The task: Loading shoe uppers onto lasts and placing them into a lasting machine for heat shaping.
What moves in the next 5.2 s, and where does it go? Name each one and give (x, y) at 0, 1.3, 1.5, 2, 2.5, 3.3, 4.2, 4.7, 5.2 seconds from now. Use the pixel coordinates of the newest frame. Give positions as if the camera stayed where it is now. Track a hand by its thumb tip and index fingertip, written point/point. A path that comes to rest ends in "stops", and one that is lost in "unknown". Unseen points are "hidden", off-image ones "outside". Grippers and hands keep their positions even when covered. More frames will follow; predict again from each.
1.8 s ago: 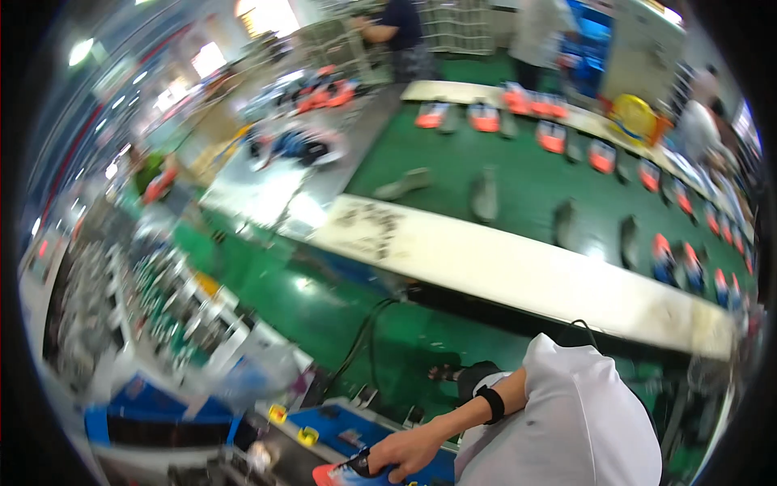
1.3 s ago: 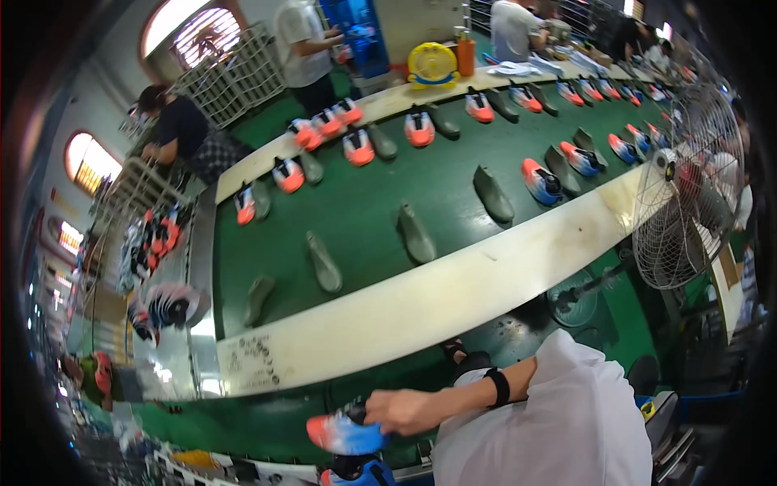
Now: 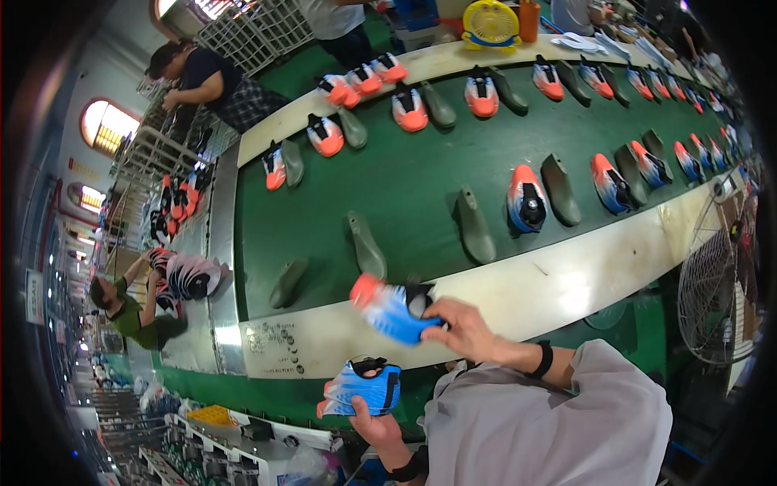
blue and orange shoe upper: (396, 310) (336, 270) (336, 270) (336, 270) (336, 270) (336, 270) hidden hidden hidden
blue and orange shoe upper: (362, 389) (270, 441) (252, 448) (217, 355) (257, 282) (259, 288) hidden hidden hidden
left hand: (358, 399)/(354, 376) (278, 451)/(290, 433) (266, 459)/(275, 440) (272, 447)/(276, 440) (280, 451)/(283, 446) outside outside (601, 474)/(596, 475) (649, 451)/(643, 454)
right hand: (426, 337)/(428, 319) (340, 323)/(337, 307) (290, 433)/(286, 417) (257, 362)/(248, 354) (270, 308)/(268, 303) (261, 342)/(262, 334) outside unknown

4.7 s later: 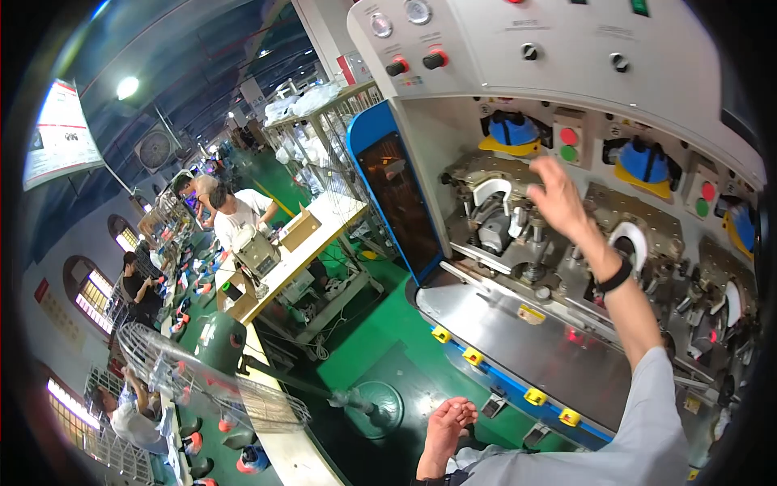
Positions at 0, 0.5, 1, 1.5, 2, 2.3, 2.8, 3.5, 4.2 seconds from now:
blue and orange shoe upper: (512, 129) (510, 130) (473, 258) (482, 291) (490, 282) (483, 253) (489, 245) stops
left hand: (458, 404)/(466, 400) (409, 355)/(419, 354) (423, 298)/(454, 301) (447, 309)/(460, 306) (458, 279)/(470, 279) (456, 243)/(463, 247) (469, 235)/(476, 237) stops
right hand: (535, 191)/(535, 169) (515, 134)/(522, 118) (488, 307)/(489, 290) (487, 344)/(485, 331) (520, 297)/(510, 308) (507, 270)/(498, 281) (513, 259)/(503, 270) stops

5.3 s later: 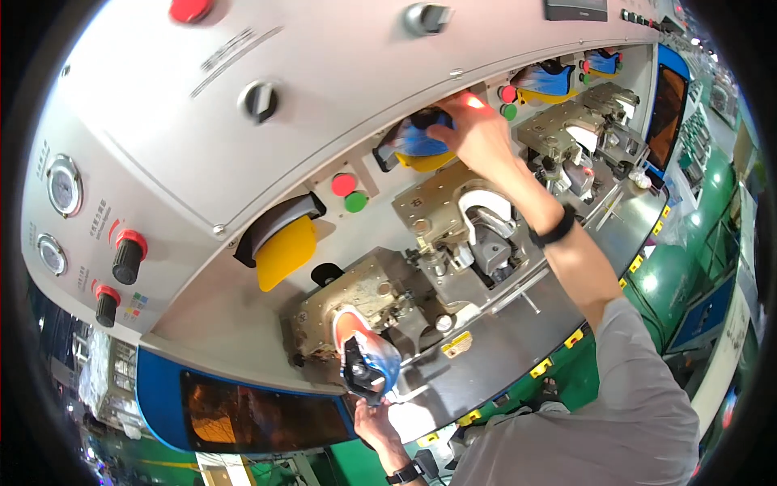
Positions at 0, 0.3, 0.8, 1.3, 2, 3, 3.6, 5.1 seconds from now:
blue and orange shoe upper: (419, 134) (439, 204) (512, 304) (494, 277) (490, 275) (488, 275) (488, 277) (521, 247)
blue and orange shoe upper: (545, 79) (545, 79) (545, 79) (545, 79) (545, 79) (545, 79) (545, 79) (637, 203)
left hand: (360, 404)/(364, 398) (413, 405)/(424, 385) (481, 325)/(484, 315) (464, 287)/(469, 284) (459, 282)/(464, 283) (461, 281)/(464, 282) (460, 285)/(465, 283) (596, 247)/(596, 240)
right hand: (443, 130)/(440, 107) (493, 232)/(494, 215) (578, 349)/(576, 332) (536, 252)/(535, 270) (528, 253)/(530, 269) (524, 258)/(527, 270) (524, 260)/(523, 271) (667, 247)/(665, 235)

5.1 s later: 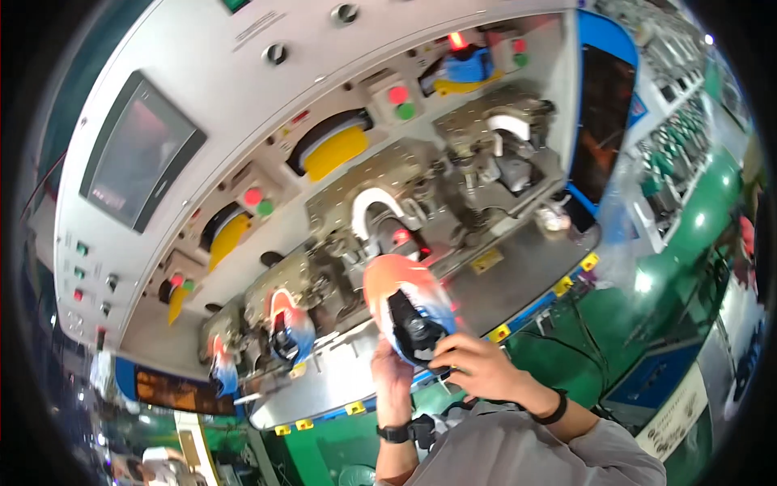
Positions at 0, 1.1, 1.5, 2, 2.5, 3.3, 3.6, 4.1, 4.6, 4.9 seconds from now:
blue and orange shoe upper: (410, 311) (404, 265) stops
blue and orange shoe upper: (461, 67) (461, 67) (461, 67) (461, 67) (461, 67) (461, 67) (453, 72) (522, 208) (515, 189) (512, 191)
left hand: (380, 337)/(390, 327) (378, 283)/(386, 283) (378, 284)/(386, 282) (379, 283)/(386, 281) (376, 283)/(383, 282) (361, 315)/(370, 316) (404, 306)/(411, 306) (490, 226)/(489, 215) (489, 196)/(496, 194) (485, 198)/(492, 197)
right hand: (447, 374)/(438, 363) (435, 251)/(438, 267) (432, 250)/(434, 263) (433, 250)/(433, 262) (433, 252)/(429, 263) (474, 115)/(474, 103) (469, 73)/(463, 61) (578, 233)/(572, 218) (545, 174)/(546, 189) (541, 178)/(541, 190)

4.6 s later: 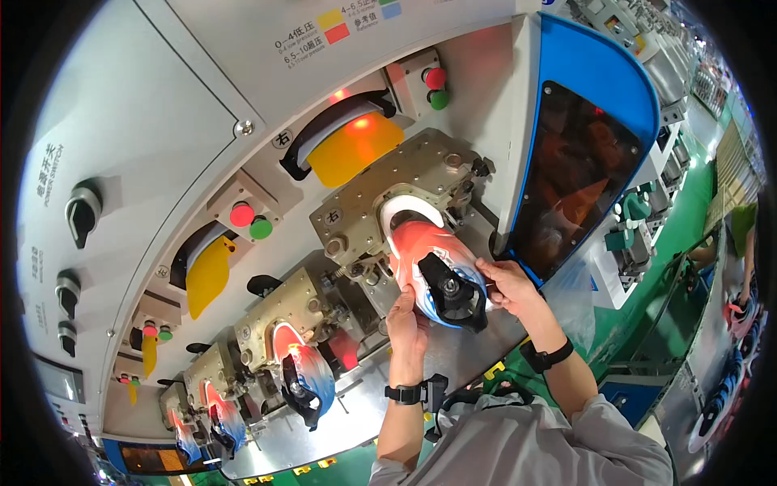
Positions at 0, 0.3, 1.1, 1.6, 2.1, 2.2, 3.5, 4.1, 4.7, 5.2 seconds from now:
left hand: (404, 288)/(414, 282) (403, 284)/(412, 280) (405, 280)/(413, 274) (401, 280)/(410, 274) (406, 285)/(413, 274) (400, 269)/(415, 264) (594, 362)/(589, 380) (613, 372)/(611, 380) (593, 354)/(592, 364) (556, 371)/(557, 375)
right hand: (480, 259)/(480, 277) (476, 259)/(475, 273) (476, 256)/(472, 266) (472, 258)/(470, 270) (458, 266)/(460, 280) (452, 266)/(457, 281) (577, 466)/(572, 465) (554, 484)/(547, 483) (571, 476)/(568, 474) (598, 463)/(594, 463)

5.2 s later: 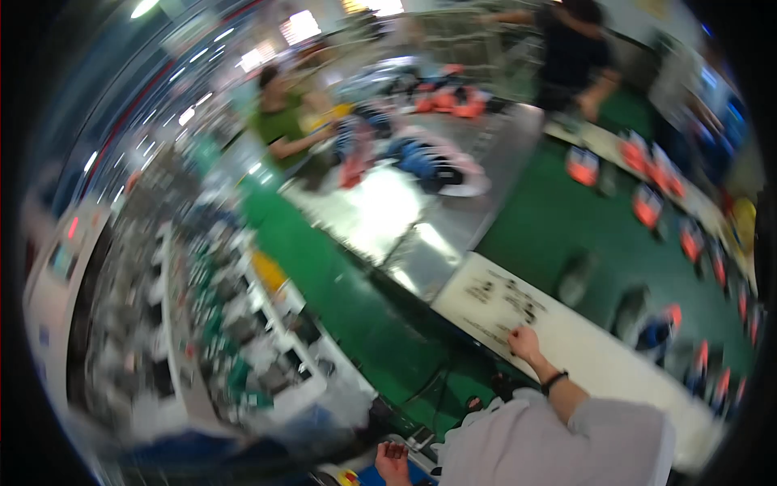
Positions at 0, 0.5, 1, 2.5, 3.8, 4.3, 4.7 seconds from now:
left hand: (384, 440)/(388, 438) outside outside unknown
right hand: (515, 337)/(516, 338) (487, 350)/(487, 349) outside unknown

